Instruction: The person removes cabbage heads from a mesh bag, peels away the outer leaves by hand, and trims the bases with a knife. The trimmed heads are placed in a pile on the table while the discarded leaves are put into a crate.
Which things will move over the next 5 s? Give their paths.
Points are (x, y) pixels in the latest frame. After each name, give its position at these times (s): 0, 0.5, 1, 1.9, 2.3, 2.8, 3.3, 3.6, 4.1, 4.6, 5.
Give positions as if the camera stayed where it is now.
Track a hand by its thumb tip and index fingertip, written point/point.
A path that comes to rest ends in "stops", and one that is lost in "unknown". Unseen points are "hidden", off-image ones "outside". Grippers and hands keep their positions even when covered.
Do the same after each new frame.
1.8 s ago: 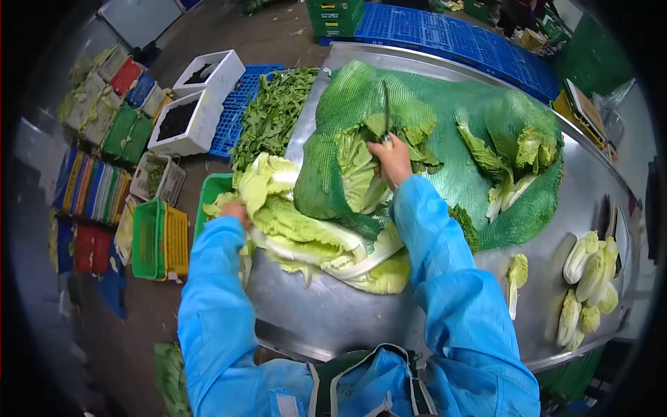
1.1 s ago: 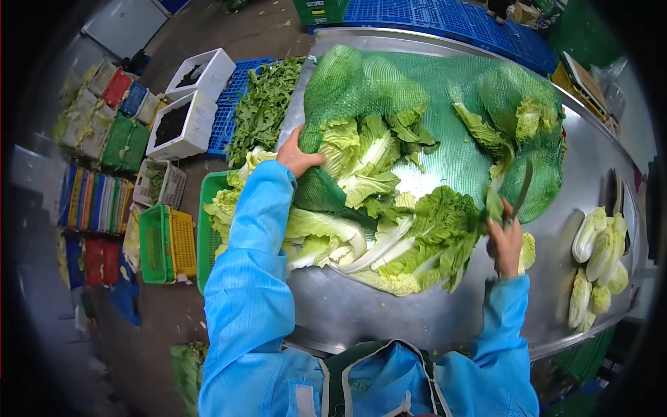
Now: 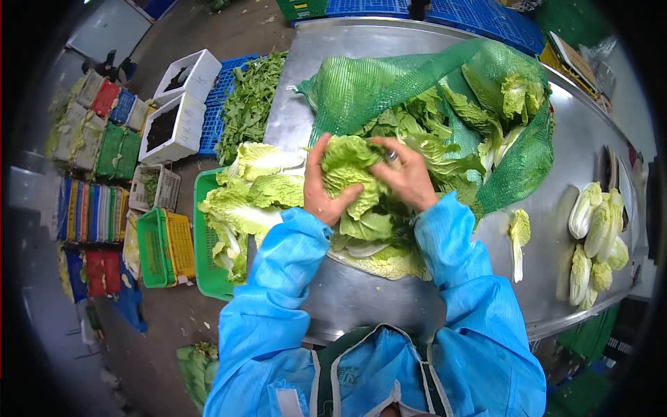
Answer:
curved knife with wooden handle: (390, 153) (587, 195) (526, 266) (424, 282) (422, 271) (445, 274) (437, 286) (474, 282) (513, 286) (447, 290) (439, 282)
napa cabbage head: (354, 175) (404, 203) (390, 233) (381, 277) (382, 275) (386, 286) (377, 280) (353, 287) (384, 242) (403, 240) (385, 233)
left hand: (362, 187)/(329, 141) (392, 246)/(357, 185) (386, 272)/(398, 228) (380, 303)/(386, 270) (381, 298)/(388, 266) (383, 319)/(382, 288) (347, 309)/(361, 297) (311, 314)/(333, 302) (341, 320)/(358, 276) (417, 299)/(399, 259) (390, 284)/(369, 248)
right hand: (372, 169)/(375, 138) (517, 224)/(528, 184) (512, 270)/(522, 262) (428, 307)/(435, 305) (425, 292)/(430, 289) (438, 296)/(429, 288) (414, 313)/(408, 301) (460, 279)/(452, 284) (511, 282)/(490, 279) (442, 272)/(440, 268) (431, 278)/(428, 273)

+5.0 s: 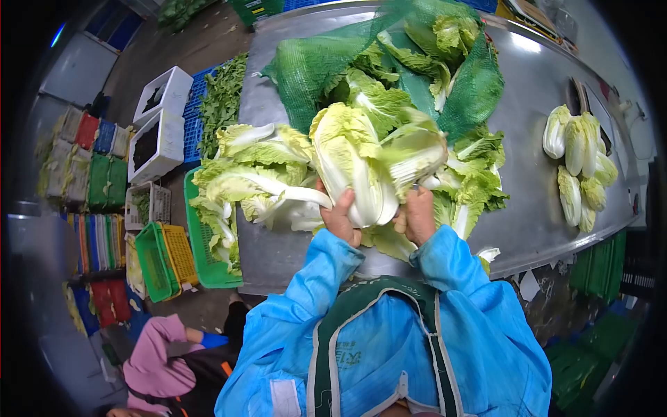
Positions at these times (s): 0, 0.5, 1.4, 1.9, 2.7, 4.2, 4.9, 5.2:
curved knife with wooden handle: (409, 193) (456, 166) (404, 172) (412, 173) (406, 155) (462, 143) (508, 170) (528, 151)
napa cabbage head: (352, 167) (336, 199) (340, 154) (387, 135) (348, 148) (412, 187) (474, 158) (479, 166)
left hand: (355, 192)/(334, 172) (303, 219)/(330, 199) (317, 185)/(340, 170) (312, 202)/(322, 204) (359, 168)/(352, 156) (379, 189)/(420, 202) (467, 181)/(488, 183) (455, 168)/(487, 188)
right hand: (398, 189)/(396, 187) (444, 161)/(441, 163) (382, 179)/(385, 172) (393, 164)/(393, 167) (391, 181)/(397, 165) (445, 157)/(446, 154) (511, 165)/(498, 158) (516, 155)/(512, 152)

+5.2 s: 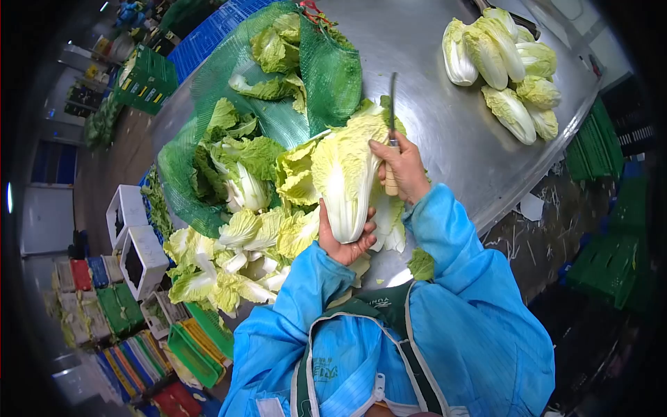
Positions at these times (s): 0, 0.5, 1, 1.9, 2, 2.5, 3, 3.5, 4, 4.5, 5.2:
curved knife with wooden handle: (392, 125) (367, 185) (315, 162) (354, 148) (377, 150) (401, 181) (337, 188) (351, 183) (313, 207) (313, 205) (291, 212)
napa cabbage head: (345, 179) (316, 172) (272, 181) (311, 159) (306, 164) (256, 168) (265, 192) (227, 271) (188, 294) (222, 271) (150, 399)
left hand: (320, 198)/(366, 196) (306, 191)/(331, 181) (277, 202)/(297, 184) (320, 175)/(325, 160) (312, 172)/(319, 161) (257, 182)/(270, 166) (271, 195)/(290, 176) (257, 276)/(239, 264) (201, 307)/(194, 301) (240, 277)/(241, 262) (188, 386)/(189, 378)
right hand: (374, 144)/(376, 139) (348, 185)/(354, 174) (310, 199)/(314, 188) (349, 179)/(355, 165) (353, 180)/(358, 171) (388, 216)/(389, 205) (321, 196)/(326, 186) (348, 208)/(353, 203) (315, 233)/(317, 225) (318, 229)/(322, 224) (299, 233)/(304, 227)

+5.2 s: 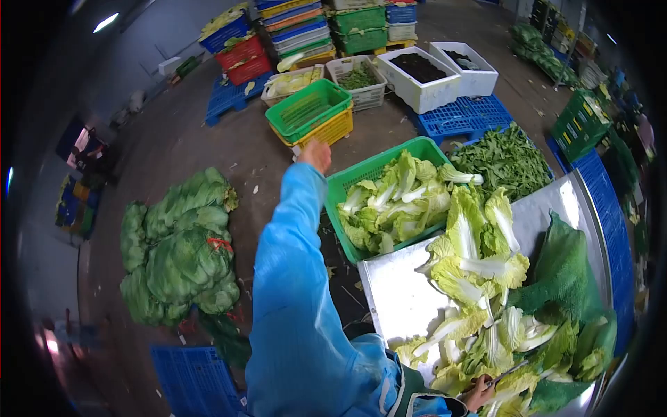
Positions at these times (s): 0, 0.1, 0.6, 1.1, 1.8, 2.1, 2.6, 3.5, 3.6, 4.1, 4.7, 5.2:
curved knife with wooden handle: (503, 375) (503, 378) outside (563, 397) (562, 358) (559, 337) (504, 387) (478, 382) (476, 380) (474, 365) (513, 358) (469, 354)
green mesh bag: (568, 313) (568, 313) (568, 313) (564, 339) (553, 344) stops
napa cabbage head: (529, 332) (529, 332) (529, 332) (529, 332) (529, 332) (536, 329) (483, 355) (462, 349) (459, 347) (456, 344) (479, 345) (440, 339)
bunch of loose cabbage leaves: (469, 245) (469, 245) (469, 245) (475, 256) (455, 228) stops
left hand: (313, 139)/(321, 142) (347, 160)/(350, 162) (528, 394)/(546, 382) (456, 389)/(475, 384) (539, 334)/(546, 319) (534, 333)/(536, 311) (475, 359)/(488, 334) (446, 364)/(476, 351) (443, 361)/(473, 351) (434, 357)/(469, 350) (445, 358)/(460, 329) (435, 334)/(435, 318)
right hand: (485, 377)/(486, 378) (489, 378)/(488, 379) outside (553, 397)/(558, 394) (564, 354)/(562, 349) (560, 332)/(562, 326) (499, 386)/(498, 376) (470, 388)/(472, 391) (467, 388)/(469, 391) (460, 377)/(464, 378) (492, 377)/(506, 358) (449, 363)/(466, 357)

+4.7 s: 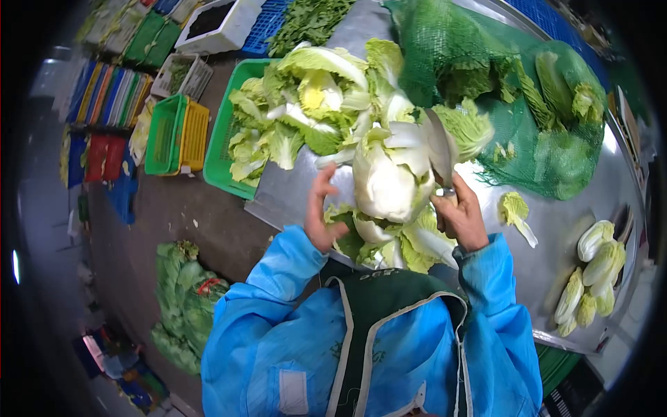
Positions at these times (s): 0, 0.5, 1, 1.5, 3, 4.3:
curved knife with wooden handle: (441, 162) (398, 193) (405, 210) (446, 199) (403, 167) (484, 153)
napa cabbage head: (388, 179) (362, 203) (374, 201) (360, 193) (352, 141) (360, 157)
left hand: (354, 223)/(338, 184) (346, 204)/(337, 189) (368, 213)/(353, 196) (351, 208)/(357, 188) (326, 157)/(353, 142) (343, 166)/(381, 155)
right hand: (430, 202)/(434, 167) (382, 220)/(404, 197) (382, 222)/(404, 200) (426, 212)/(426, 211) (366, 198)/(387, 180) (458, 172)/(465, 158)

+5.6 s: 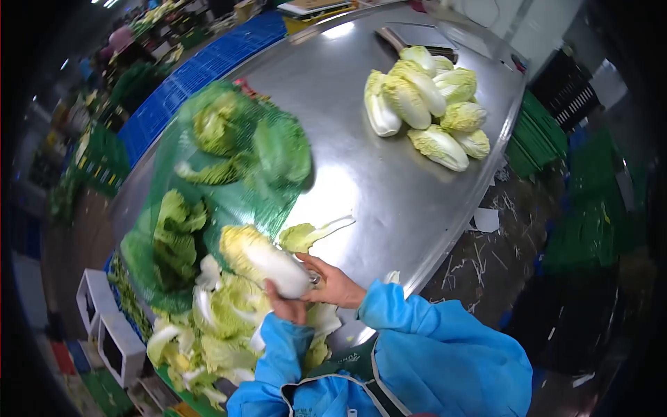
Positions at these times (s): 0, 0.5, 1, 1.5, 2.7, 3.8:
curved knife with wooden handle: (314, 279) (332, 198) (347, 134) (228, 85) (192, 186) (304, 282)
green mesh bag: (219, 188) (219, 188) (219, 188) (214, 198) (226, 207) (226, 207)
napa cabbage head: (266, 262) (446, 66) (441, 75) stops
napa cabbage head: (219, 123) (219, 123) (218, 117) (212, 131) (199, 209) (286, 312)
left hand: (264, 281)/(276, 261) (289, 222)/(269, 207) (210, 118)/(196, 134) (190, 131)/(208, 126) (183, 223)/(199, 211) (288, 348)/(260, 310)
right hand: (303, 296)/(299, 255) (457, 77)/(456, 81) (339, 153)/(341, 151) (227, 102)/(229, 103) (206, 203)/(204, 191) (317, 296)/(319, 286)

